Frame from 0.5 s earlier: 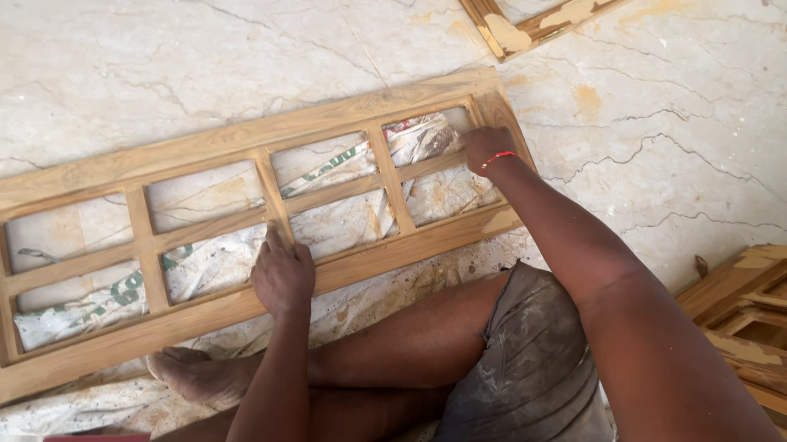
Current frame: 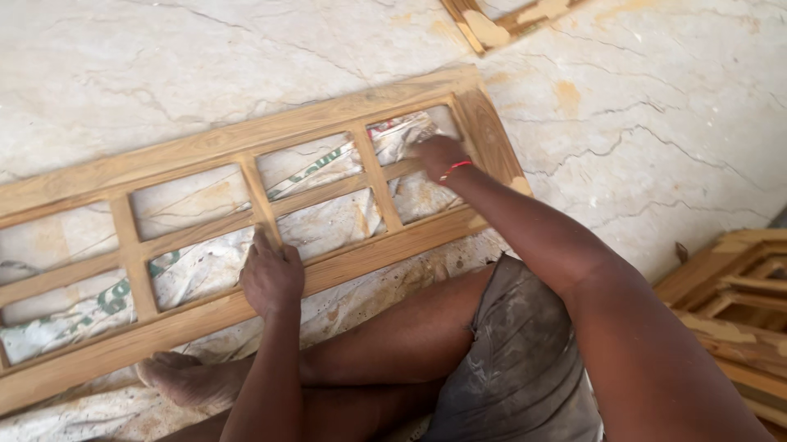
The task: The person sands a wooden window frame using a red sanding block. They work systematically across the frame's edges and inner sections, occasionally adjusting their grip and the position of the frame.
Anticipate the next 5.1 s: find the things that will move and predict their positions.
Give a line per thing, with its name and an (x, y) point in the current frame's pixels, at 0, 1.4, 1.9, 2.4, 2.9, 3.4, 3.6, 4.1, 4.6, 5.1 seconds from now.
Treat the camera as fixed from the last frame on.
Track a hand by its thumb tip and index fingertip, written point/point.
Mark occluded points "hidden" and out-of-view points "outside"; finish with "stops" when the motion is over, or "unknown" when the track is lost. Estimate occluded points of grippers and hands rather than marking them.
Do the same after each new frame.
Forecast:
small piece of sandpaper: (416, 146) (510, 162) (509, 186) (512, 181) (512, 181) (490, 137) (514, 201) (487, 113) (497, 129) (530, 201)
right hand: (428, 161)/(419, 160) (512, 182)/(503, 155) (512, 207)/(497, 181) (512, 198)/(500, 176) (515, 199)/(501, 176) (491, 162)/(480, 141) (523, 212)/(505, 187) (491, 127)/(478, 105) (501, 139)/(490, 121) (528, 212)/(520, 193)

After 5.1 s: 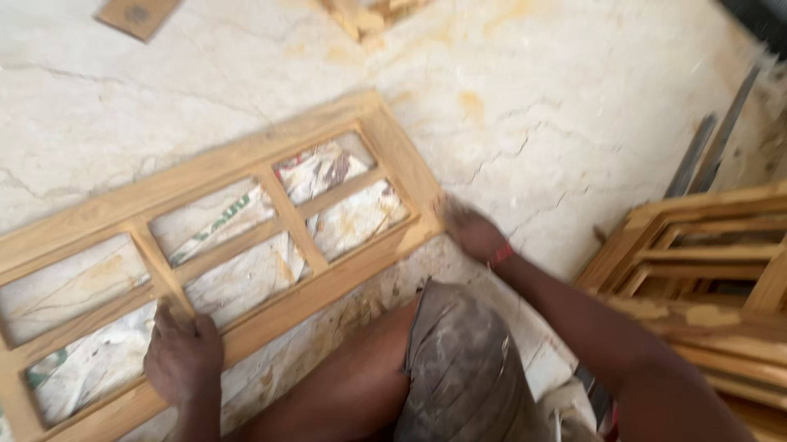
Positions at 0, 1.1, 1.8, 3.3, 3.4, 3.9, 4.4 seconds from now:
small piece of sandpaper: (448, 209) (429, 242) (414, 249) (305, 301) (323, 291) (249, 346) (285, 319)
left hand: (200, 314)/(161, 303) (204, 319)/(165, 307) (205, 321)/(169, 308) (180, 327)/(147, 318) (175, 332)/(142, 322) (174, 328)/(146, 321) (135, 325)/(107, 324)
right hand: (448, 219)/(437, 203) (438, 252)/(428, 226) (418, 263)/(413, 236) (343, 316)/(307, 312) (358, 309)/(323, 301) (296, 355)/(252, 361) (313, 336)/(274, 339)

